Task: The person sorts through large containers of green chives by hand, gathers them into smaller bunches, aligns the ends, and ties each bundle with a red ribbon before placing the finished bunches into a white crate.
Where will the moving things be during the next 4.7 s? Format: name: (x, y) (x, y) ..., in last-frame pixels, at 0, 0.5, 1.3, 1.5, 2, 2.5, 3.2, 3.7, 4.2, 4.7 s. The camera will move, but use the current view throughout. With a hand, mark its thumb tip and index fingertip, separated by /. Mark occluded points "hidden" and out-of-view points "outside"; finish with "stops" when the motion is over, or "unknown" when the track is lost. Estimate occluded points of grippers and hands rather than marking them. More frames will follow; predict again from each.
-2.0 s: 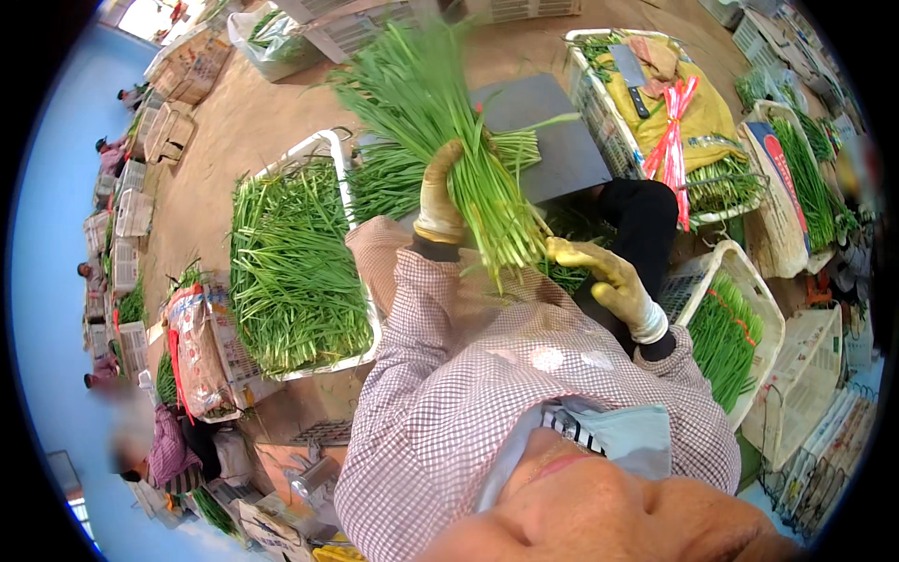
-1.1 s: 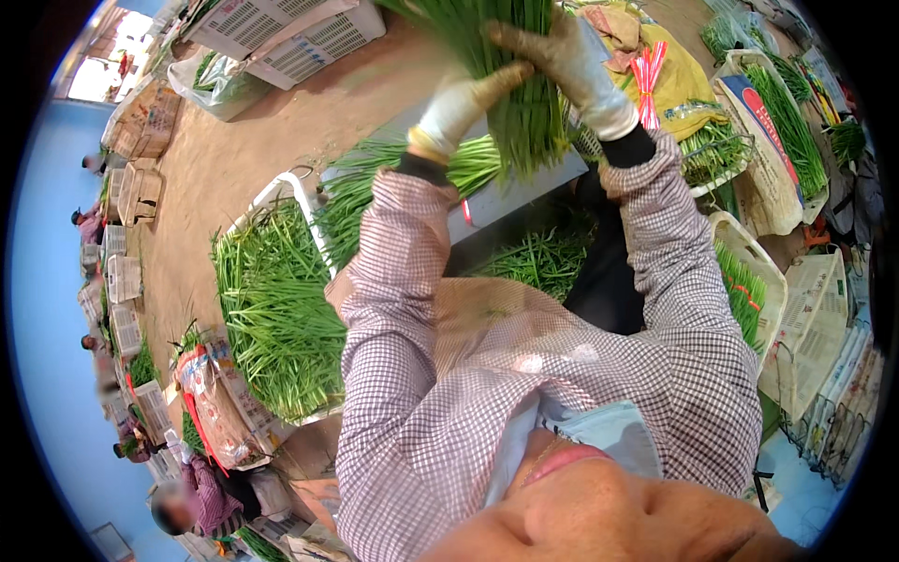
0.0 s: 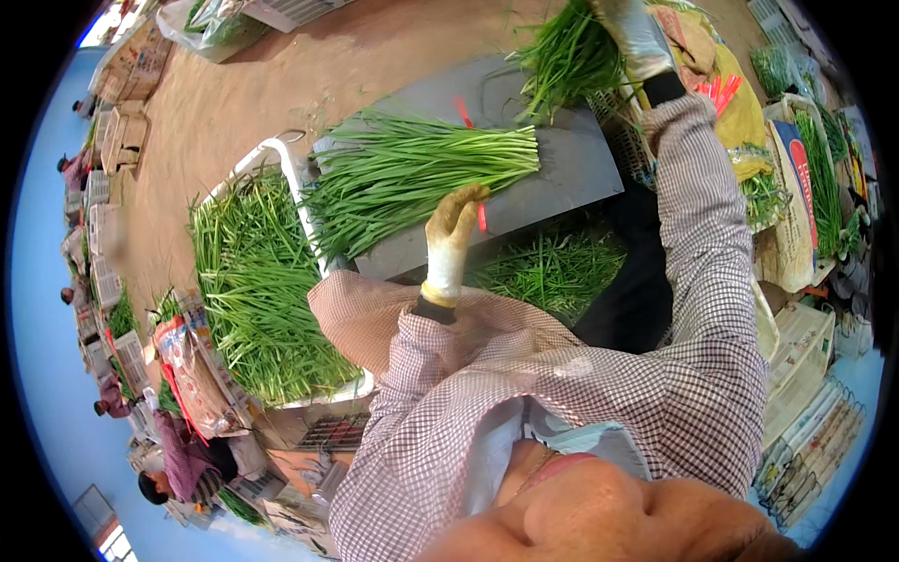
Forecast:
loose bunch of green chives: (576, 49) (614, 12) (383, 313) (366, 348) (355, 362) (364, 400) (366, 400) (360, 363) (355, 348) (355, 343)
left hand: (474, 203)/(476, 186) (455, 236)/(459, 217) (440, 343)/(420, 257) (326, 355)/(310, 305) (298, 398)/(281, 370) (318, 426)/(295, 403) (315, 434)/(295, 419) (301, 385)/(287, 364) (299, 377)/(286, 354) (299, 371)/(289, 343)
right hand: outside outside (421, 336)/(404, 275) (480, 275)/(480, 236) (428, 305)/(434, 271) (501, 270)/(509, 252) (484, 275)/(488, 261) (476, 304)/(459, 303) (446, 324)/(433, 311) (431, 341)/(415, 332)

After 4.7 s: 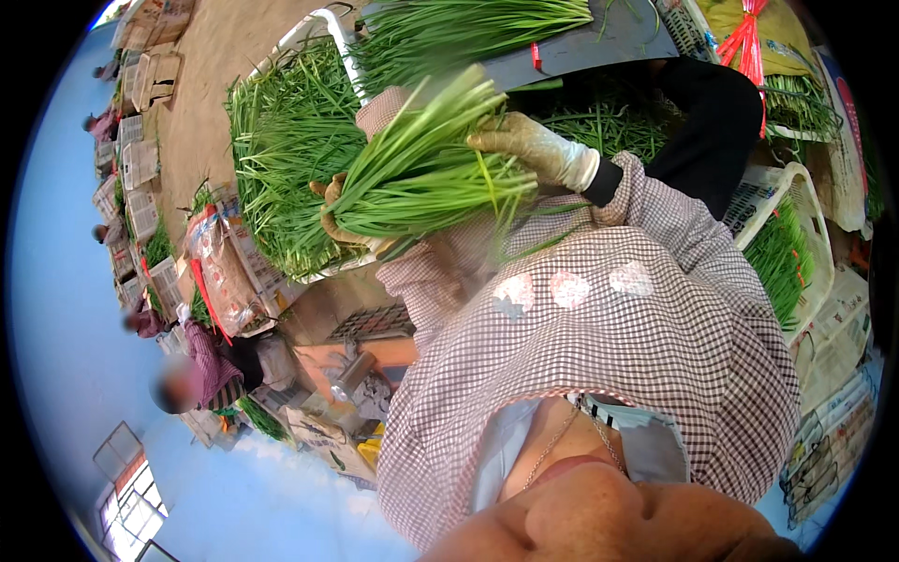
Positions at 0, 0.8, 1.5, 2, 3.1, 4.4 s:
left hand: (326, 211)/(320, 182) (325, 204)/(320, 182) (321, 211)/(306, 189) (326, 216)/(312, 194) (341, 229)/(314, 215) (328, 208)/(312, 189)
right hand: (480, 141)/(462, 145) (513, 128)/(492, 124) (500, 145)/(478, 134) (484, 170)/(476, 152) (521, 143)/(505, 125) (525, 154)/(510, 144)

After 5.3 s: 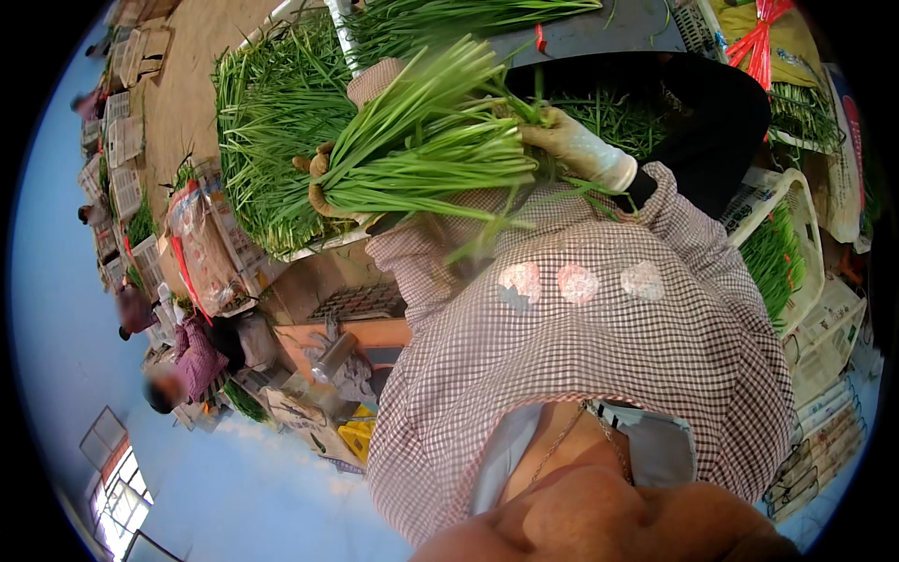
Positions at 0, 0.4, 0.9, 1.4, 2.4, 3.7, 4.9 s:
left hand: (315, 196)/(290, 180) (302, 191)/(283, 158) (312, 187)/(293, 161) (310, 189)/(291, 162) (331, 196)/(302, 172) (319, 181)/(314, 162) (310, 177)/(306, 150)
right hand: (518, 131)/(505, 133) (482, 120)/(475, 108) (509, 130)/(497, 124) (488, 160)/(472, 136) (512, 121)/(501, 108) (545, 95)/(541, 78) (491, 87)/(485, 70)

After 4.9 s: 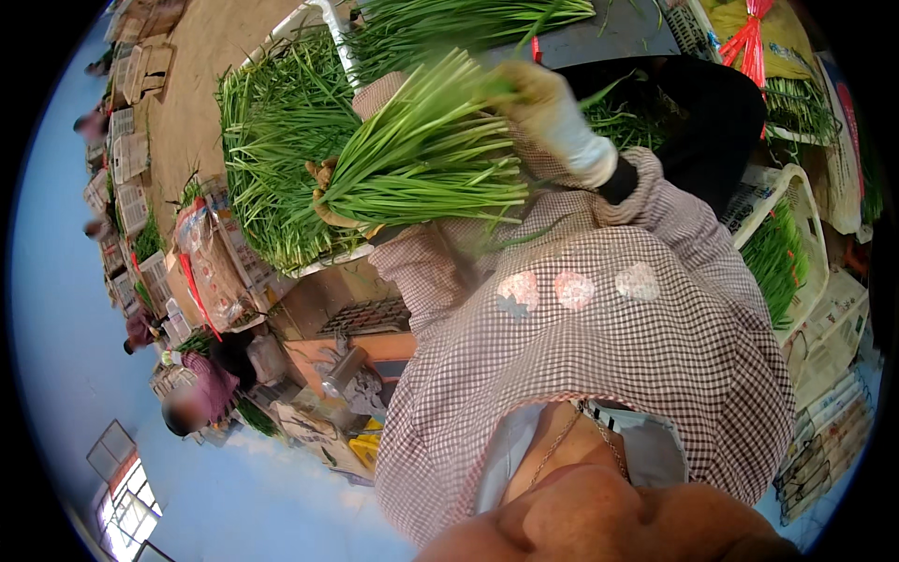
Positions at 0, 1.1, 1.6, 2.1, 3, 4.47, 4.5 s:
loose bunch of green chives: (386, 166) (389, 176) (393, 176) (388, 179) (391, 183) stops
left hand: (316, 194)/(311, 168) (315, 182)/(306, 149) (309, 195)/(292, 159) (301, 199)/(280, 159) (298, 204)/(282, 170) (309, 199)/(293, 166) (309, 200)/(293, 167)
right hand: (489, 102)/(482, 85) (493, 126)/(482, 116) (561, 125)/(549, 115) (497, 135)/(509, 124) (466, 128)/(458, 117) (454, 135)/(447, 117) (454, 135)/(448, 119)

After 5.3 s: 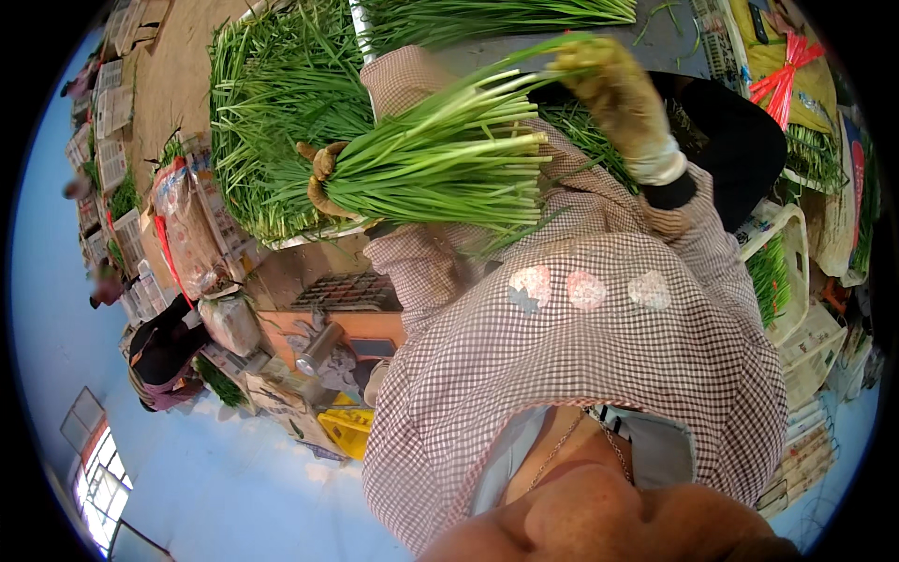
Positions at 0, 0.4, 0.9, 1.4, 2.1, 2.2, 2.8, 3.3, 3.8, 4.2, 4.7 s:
loose bunch of green chives: (393, 166) (399, 165) (406, 157) (396, 157) (390, 150) (392, 146) (392, 142) stops
right hand: (616, 67)/(586, 58) (560, 128)/(551, 104) (537, 101)/(514, 104) (536, 79)/(507, 81) (515, 129)/(517, 108) (489, 133)/(490, 109) (550, 132)/(536, 105) (549, 113)/(551, 96) (554, 125)/(536, 114) (513, 120)/(495, 120) (574, 129)/(547, 135)

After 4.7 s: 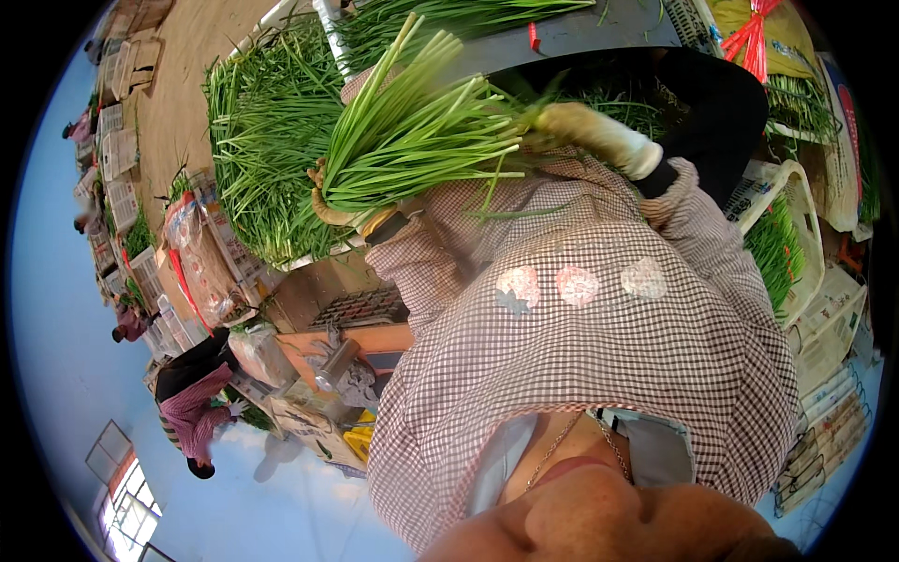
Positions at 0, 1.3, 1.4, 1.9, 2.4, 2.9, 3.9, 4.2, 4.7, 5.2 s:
left hand: (317, 188)/(310, 167) (320, 194)/(315, 180) (321, 191)/(318, 173) (321, 191)/(319, 169) (323, 185)/(319, 167) (323, 182)/(320, 164) (327, 183)/(329, 159) (321, 185)/(325, 158) (325, 194)/(327, 172) (309, 199)/(318, 173)
right hand: (543, 113)/(521, 124) (601, 145)/(600, 125) (577, 136)/(579, 110) (494, 112)/(480, 109) (528, 99)/(528, 88) (513, 68)/(500, 73) (556, 119)/(550, 124) (548, 109)/(541, 83) (526, 119)/(510, 116) (536, 131)/(519, 148)

